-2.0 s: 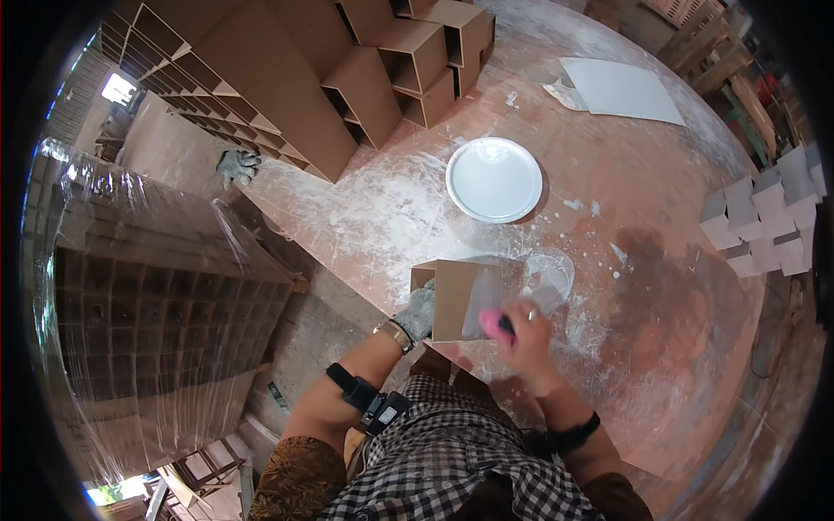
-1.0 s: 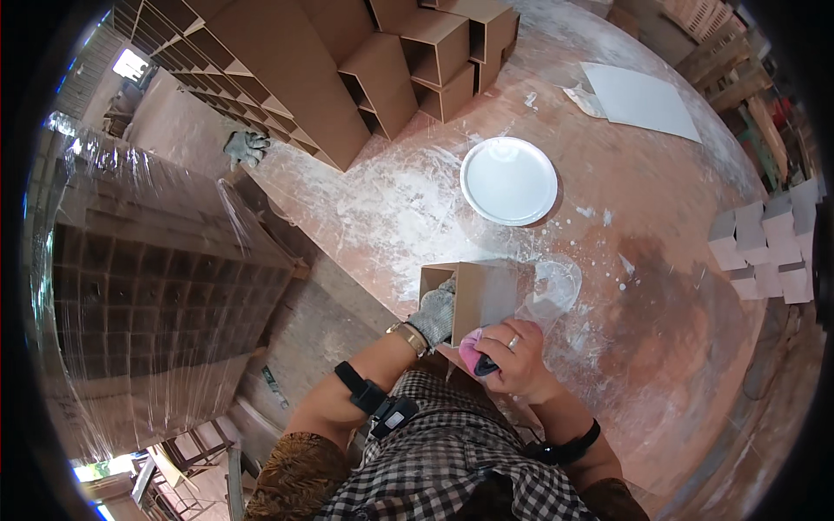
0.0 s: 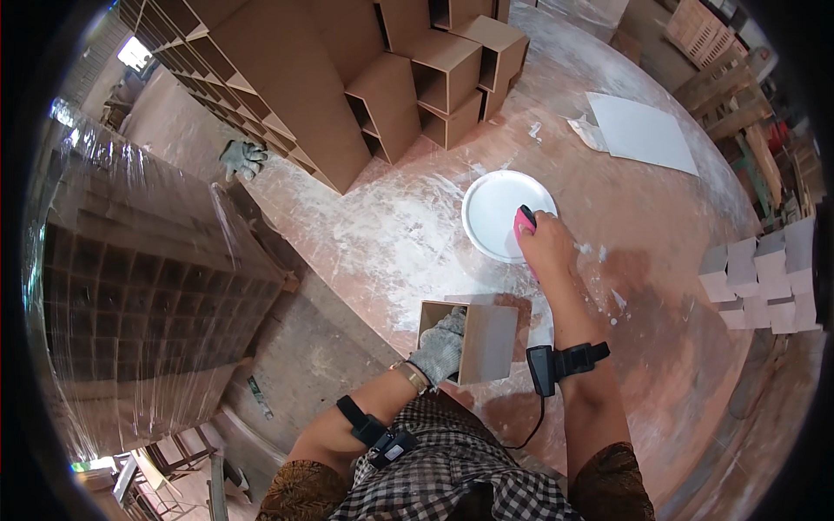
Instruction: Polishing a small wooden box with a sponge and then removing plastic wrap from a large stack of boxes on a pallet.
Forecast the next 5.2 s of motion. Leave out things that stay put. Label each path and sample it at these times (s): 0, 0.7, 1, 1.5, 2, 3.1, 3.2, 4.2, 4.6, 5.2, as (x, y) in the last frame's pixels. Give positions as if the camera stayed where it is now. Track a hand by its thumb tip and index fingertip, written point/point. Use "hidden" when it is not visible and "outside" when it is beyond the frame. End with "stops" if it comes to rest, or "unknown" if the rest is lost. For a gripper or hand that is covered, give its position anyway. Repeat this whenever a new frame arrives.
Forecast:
pink sponge: (525, 229) (542, 244) (539, 242) (561, 289) (501, 314) (465, 373) (467, 345) (496, 313) (491, 342) (490, 303)
small wooden box, whitened: (472, 340) (472, 338) (472, 338) (473, 334) (467, 333) (458, 327) (453, 323) (446, 341) stops
left hand: (478, 346)/(478, 315) (479, 342)/(479, 311) (478, 340)/(477, 311) (475, 340)/(477, 312) (472, 338)/(473, 310) (478, 344)/(477, 321) (478, 344)/(476, 322) (450, 348)/(455, 332) (455, 344)/(460, 327) (460, 343)/(459, 321)
right hand: (527, 229)/(536, 222) (539, 218)/(537, 215) (538, 215)/(536, 214) (552, 273)/(556, 264) (509, 325)/(505, 311) (480, 363)/(475, 347) (482, 343)/(478, 326) (505, 321)/(503, 308) (499, 351)/(498, 337) (491, 315)/(492, 301)

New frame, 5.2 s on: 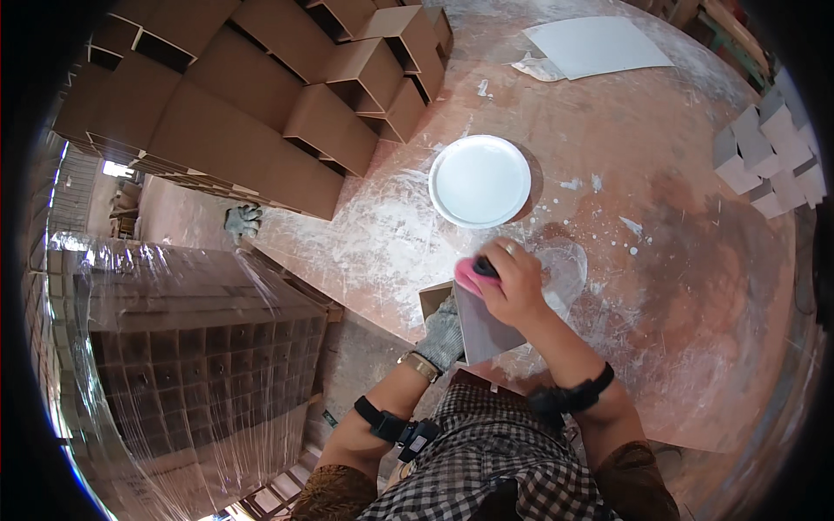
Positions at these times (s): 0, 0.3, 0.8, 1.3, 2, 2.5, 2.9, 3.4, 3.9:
pink sponge: (474, 275) (446, 368) (520, 304) (504, 370) (451, 346) (488, 272) (501, 381) (592, 344) (574, 344)
small wooden box, whitened: (472, 322) (473, 306) (470, 309) (469, 310) (461, 296) (472, 309) (472, 307) (437, 305) (402, 322)
left hand: (483, 322)/(478, 300) (485, 323)/(482, 298) (477, 326)/(472, 296) (479, 323)/(477, 299) (481, 318)/(483, 295) (484, 318)/(481, 295) (474, 323)/(471, 300) (445, 304)/(444, 279) (397, 319)/(402, 288)
right hand: (480, 286)/(476, 273) (459, 373)/(449, 360) (528, 306)/(526, 288) (520, 376)/(501, 368) (477, 351)/(460, 338) (500, 281)/(493, 265) (520, 382)/(506, 371) (624, 322)/(608, 308) (602, 312)/(575, 310)

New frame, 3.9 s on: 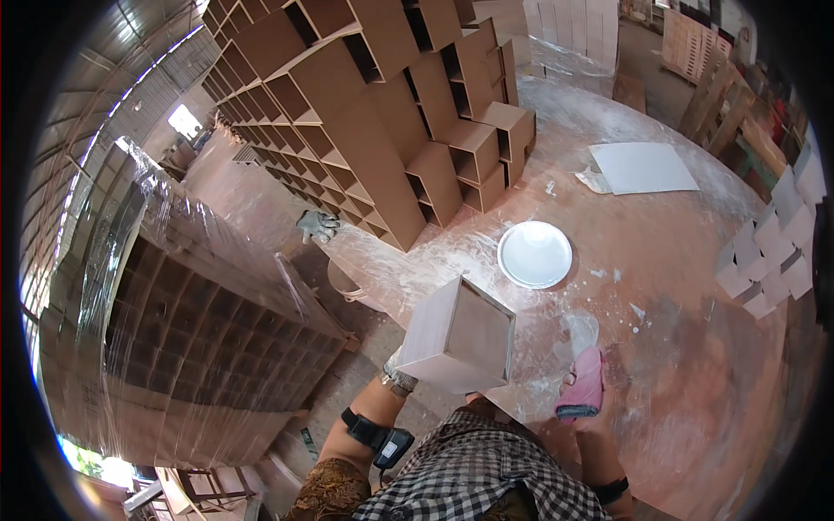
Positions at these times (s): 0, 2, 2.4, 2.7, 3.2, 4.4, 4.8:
pink sponge: (581, 384) (540, 357) (589, 397) (625, 398) (574, 382) (557, 431) (551, 418)
small wooden box, whitened: (457, 336) (522, 339) (527, 348) (559, 373) (548, 381) (566, 393) (567, 393)
left hand: (458, 331)/(464, 312) (500, 374)/(501, 365) (509, 386)/(512, 378) (565, 387)/(561, 378) (509, 394)/(518, 384) (548, 360)/(562, 369) (548, 363)/(562, 370)
right hand: (607, 362)/(587, 358) (540, 366)/(541, 348) (587, 383)/(589, 376) (627, 387)/(629, 380) (577, 393)/(583, 376) (548, 431)/(565, 427) (542, 426)/(558, 424)

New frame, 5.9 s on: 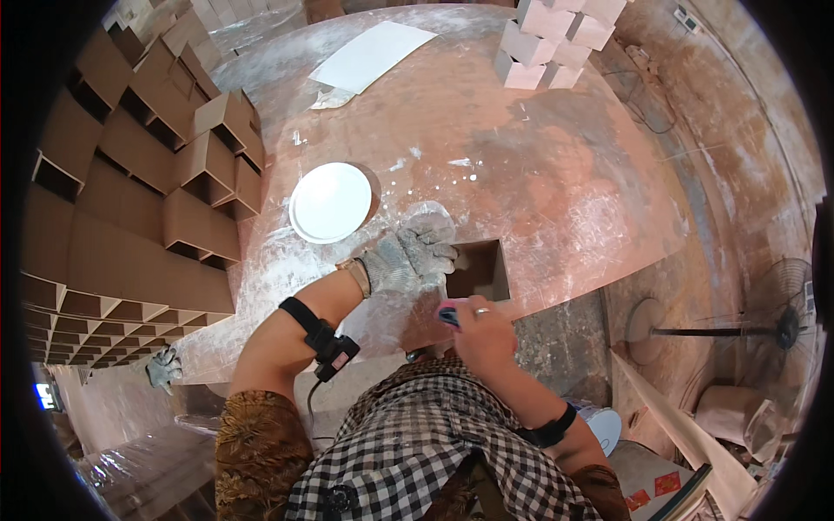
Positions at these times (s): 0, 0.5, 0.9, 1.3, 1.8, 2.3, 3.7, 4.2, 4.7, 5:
pink sponge: (451, 314) (508, 234) (516, 296) (563, 337) (603, 269) (653, 223) (637, 210) (633, 218) stops
small wooden box, whitened: (474, 271) (476, 270) (472, 269) (468, 265) (483, 144) hidden hidden hidden hidden hidden
left hand: (431, 277)/(447, 270) (473, 307)/(473, 293) (476, 315)/(468, 306) (474, 312)/(470, 303) (496, 184)/(500, 169) unknown
right hand: (459, 324)/(460, 309) (509, 239)/(510, 224) (514, 295)/(518, 282) (561, 321)/(562, 313) (608, 250)/(606, 244) (657, 208)/(654, 205) (636, 210)/(634, 215) (630, 219)/(627, 221) (633, 220)/(632, 224) (636, 224)/(633, 229)

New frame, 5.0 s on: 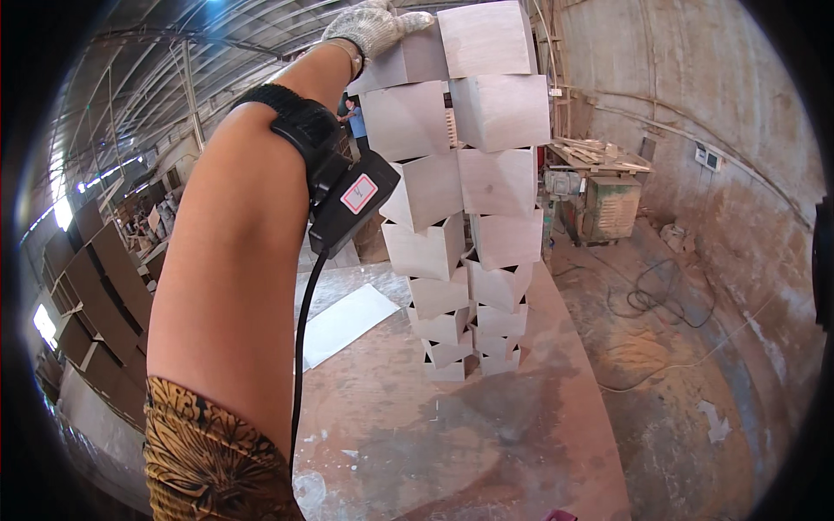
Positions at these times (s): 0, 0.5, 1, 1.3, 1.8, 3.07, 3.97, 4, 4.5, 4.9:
pink sponge: (560, 516) outside outside outside outside outside (315, 519) (310, 518) (301, 513) (294, 514)
small wooden box, whitened: (400, 55) (397, 51) (381, 46) stops
small wooden box, brown: hidden hidden hidden hidden hidden (96, 280) (209, 502) (217, 506) (262, 505) (273, 518)
left hand: (427, 23)/(383, 4) (412, 3)/outside (342, 330)/(344, 303) (282, 463)/(284, 457) (179, 451)/(175, 442) (91, 264)/(90, 254) (201, 496)/(210, 495) (208, 499)/(218, 498) (243, 494)/(256, 493) (268, 513)/(276, 511)
right hand: (555, 520)/outside outside (540, 517)/(537, 514) (499, 518)/(495, 514) outside/(385, 517) outside (317, 504)/(315, 496) (311, 502)/(309, 495) (301, 496)/(298, 496) (296, 499)/(287, 503)

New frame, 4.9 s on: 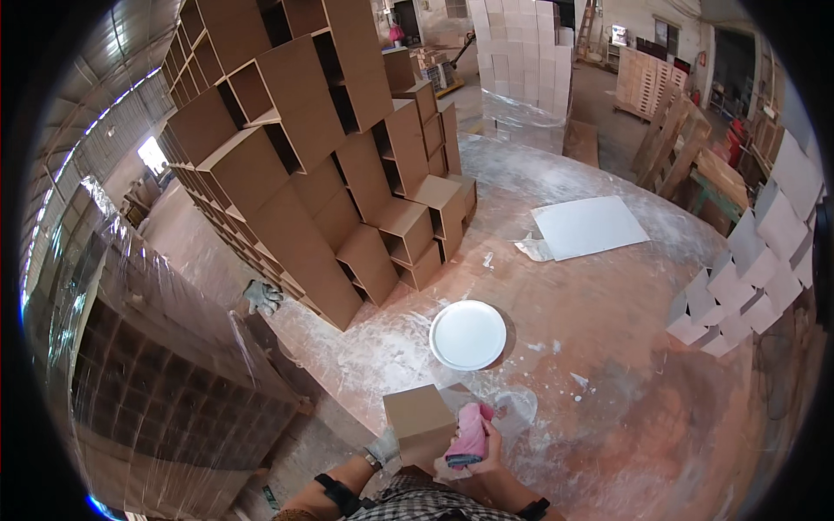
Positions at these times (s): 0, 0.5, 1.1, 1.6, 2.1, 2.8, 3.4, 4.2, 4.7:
pink sponge: (469, 434) (491, 406) (486, 360) (490, 357) (521, 383) (440, 400) (460, 410) (428, 421) (417, 418)
small wooden box, brown: (421, 425) (403, 432) (415, 416) (402, 404) (422, 417) (417, 425) (421, 427) (415, 427) (415, 430)
left hand: (419, 419)/(426, 415) (400, 422)/(406, 417) (396, 422)/(403, 415) (384, 416)/(397, 409) (395, 418)/(411, 414) (398, 426)/(410, 416) (400, 426)/(411, 417) stops
right hand: (483, 415)/(465, 418) (494, 384)/(487, 383) (483, 351)/(492, 347) (489, 348)/(498, 343) (526, 361)/(519, 356) (437, 398)/(447, 393) (457, 405)/(466, 402) (424, 423)/(426, 413) (412, 428)/(409, 416)

